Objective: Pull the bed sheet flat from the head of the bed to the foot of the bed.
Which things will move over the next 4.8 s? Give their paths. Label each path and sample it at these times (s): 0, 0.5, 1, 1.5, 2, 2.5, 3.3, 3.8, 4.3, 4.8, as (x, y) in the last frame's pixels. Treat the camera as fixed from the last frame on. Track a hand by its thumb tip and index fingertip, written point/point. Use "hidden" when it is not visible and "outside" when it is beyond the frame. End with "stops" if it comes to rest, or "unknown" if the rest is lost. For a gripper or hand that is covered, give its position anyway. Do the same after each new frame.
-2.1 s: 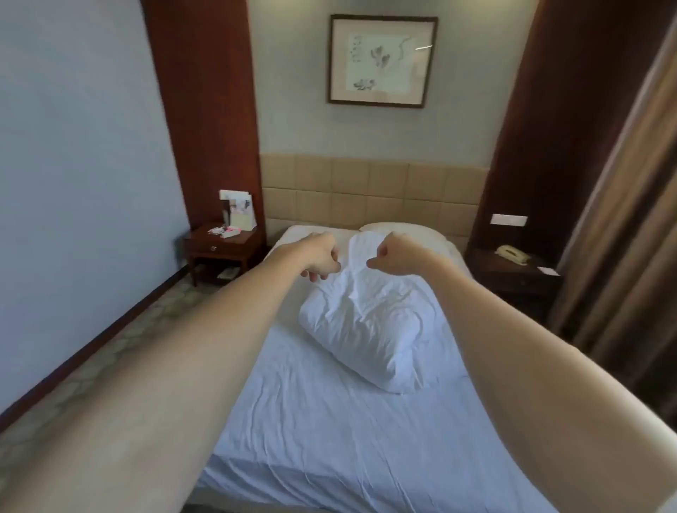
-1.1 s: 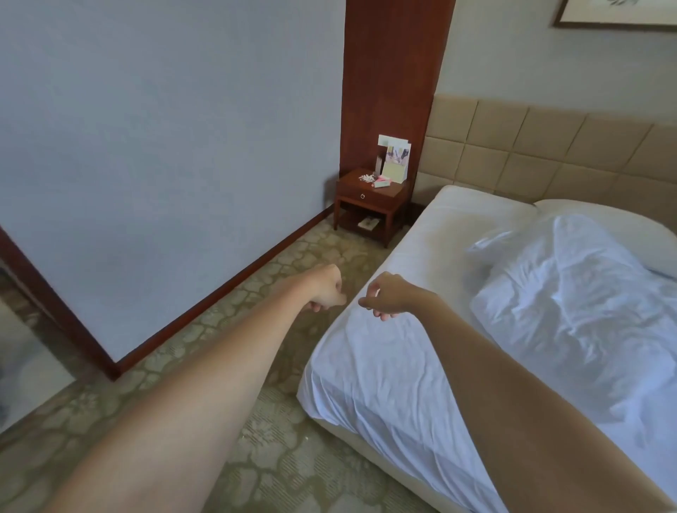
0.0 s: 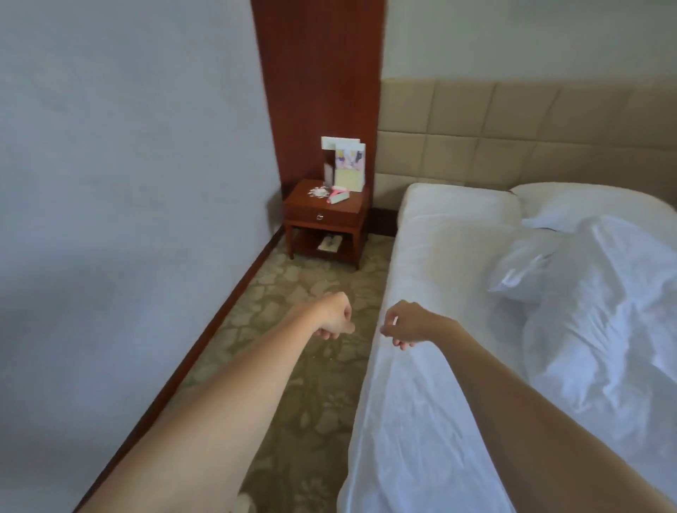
white duvet: (603, 323) (603, 323) (603, 323) (603, 323) (603, 323) (603, 323) (669, 358) (657, 361) (623, 313) (583, 295)
left hand: (350, 326)/(342, 332) (356, 248)/(349, 249) (400, 231)/(394, 231) (443, 191)/(437, 191) (494, 199)/(490, 199) (514, 190)/(511, 187) (574, 234)/(595, 223) (602, 234)/(588, 235) (588, 219)/(580, 237) (545, 234)/(560, 241)
right hand: (382, 326)/(391, 336) (386, 267)/(387, 274) (429, 248)/(429, 255) (465, 204)/(464, 210) (516, 216)/(514, 219) (531, 205)/(531, 205) (584, 251)/(605, 249) (596, 247)/(583, 255) (573, 249)/(550, 255) (554, 259)/(539, 266)

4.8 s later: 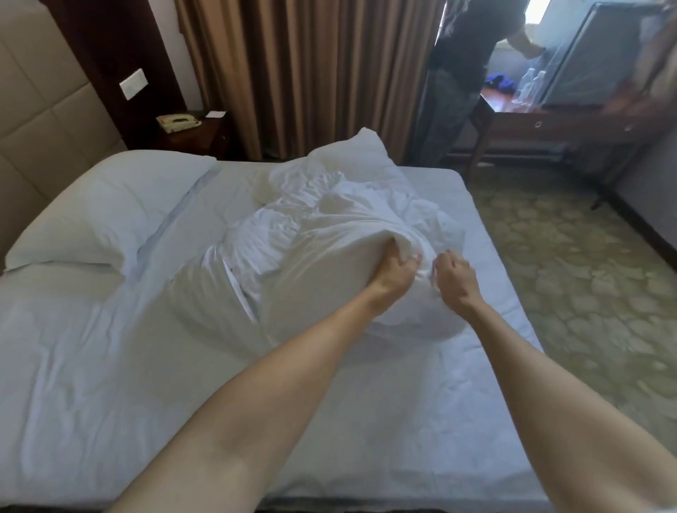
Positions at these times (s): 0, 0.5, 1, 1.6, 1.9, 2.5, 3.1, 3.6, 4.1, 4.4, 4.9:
white duvet: (328, 249) (332, 258) (338, 256) (333, 258) (329, 265) (390, 293) (357, 265) stops
left hand: (420, 254)/(407, 243) (443, 366)/(435, 364) (442, 370)/(433, 366) (398, 393)/(387, 380) (395, 412)/(387, 397) outside (592, 444)/(596, 456) (389, 393)/(386, 405) (252, 355)/(249, 366) (234, 310)/(231, 320) (244, 263)/(233, 246)
right hand: (440, 258)/(435, 273) (399, 332)/(427, 332) (415, 309)/(428, 325) (422, 342)/(419, 350) (421, 358)/(419, 365) outside (621, 426)/(612, 444) (433, 387)/(427, 399) (287, 343)/(287, 353) (266, 296)/(266, 294) (269, 244)/(258, 233)

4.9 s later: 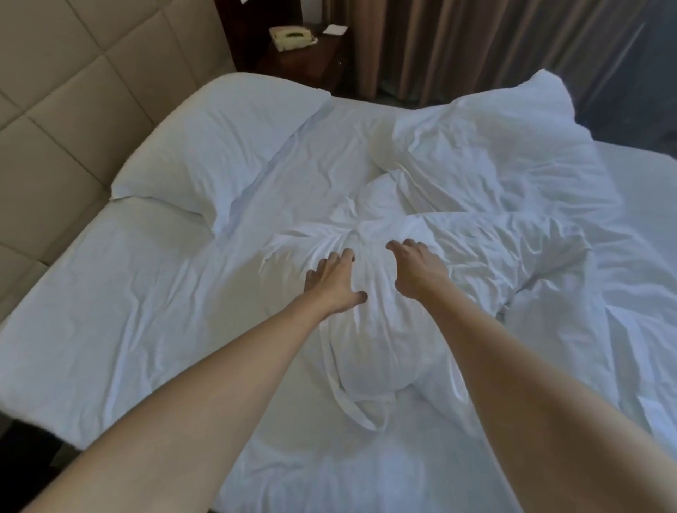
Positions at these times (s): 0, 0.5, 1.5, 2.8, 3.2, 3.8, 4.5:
white duvet: (492, 259) (471, 255) (469, 300) (399, 447) (263, 472) (272, 443) (244, 342)
left hand: (366, 294)/(351, 258) (370, 292)/(352, 245) (272, 384)/(266, 354) outside outside outside outside
right hand: (407, 270)/(390, 243) (389, 281)/(375, 232) (300, 348)/(285, 316) outside outside outside outside

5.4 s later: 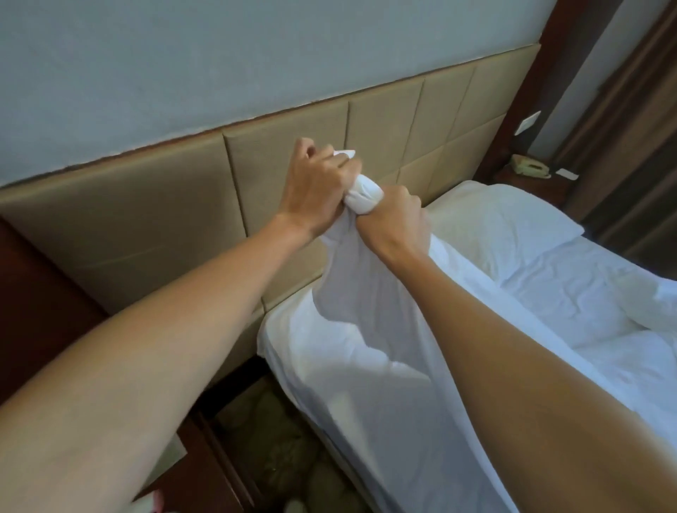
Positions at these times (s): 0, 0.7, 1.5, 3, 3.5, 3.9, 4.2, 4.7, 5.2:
white duvet: (508, 370) (444, 402) (444, 402) (428, 327) (413, 314) (434, 340) stops
left hand: (340, 180)/(346, 179) (276, 299)/(287, 300) (350, 286)/(352, 284) (355, 217)/(362, 216) (345, 202)/(351, 197) (346, 246)/(350, 244) (364, 267)/(368, 268) (415, 334)/(416, 330) (461, 471)/(462, 460)
right hand: (362, 203)/(369, 208) (302, 300)/(304, 304) (384, 291)/(385, 282) (394, 216)/(391, 218) (373, 201)/(374, 191) (366, 239)/(362, 235) (401, 262)/(396, 260) (433, 333)/(433, 333) (479, 479)/(480, 469)

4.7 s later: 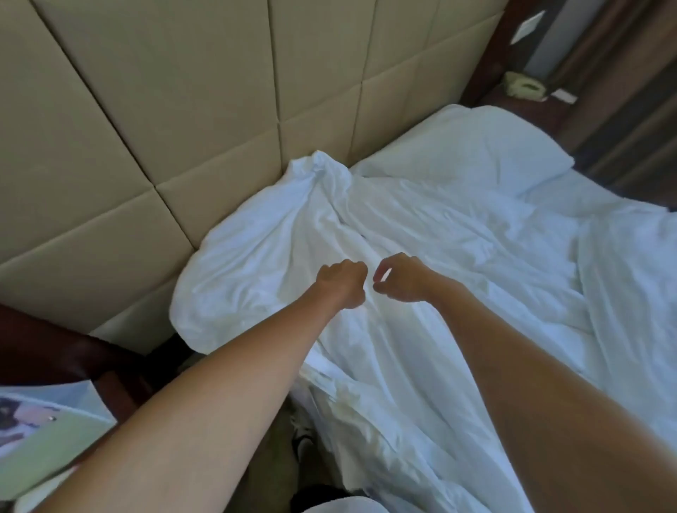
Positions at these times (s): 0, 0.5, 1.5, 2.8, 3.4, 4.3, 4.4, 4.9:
white duvet: (487, 307) (487, 307) (493, 361) (560, 437) (560, 437) (621, 486) outside outside
left hand: (351, 283)/(354, 278) (395, 432)/(398, 418) outside outside outside outside outside outside
right hand: (372, 282)/(372, 281) (415, 438)/(417, 426) outside outside outside outside outside outside

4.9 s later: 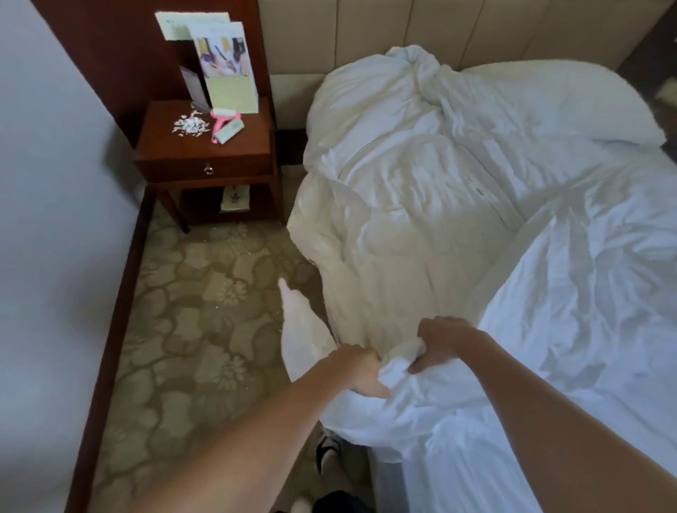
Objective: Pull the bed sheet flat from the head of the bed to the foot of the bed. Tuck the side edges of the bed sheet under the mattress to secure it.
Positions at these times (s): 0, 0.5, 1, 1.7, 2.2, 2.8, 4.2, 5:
white duvet: (481, 238) (558, 294) (622, 394) outside outside (485, 270) stops
left hand: (390, 393)/(368, 374) (391, 505)/(386, 488) outside outside outside unknown
right hand: (405, 368)/(420, 337) (497, 503)/(503, 460) outside outside outside unknown

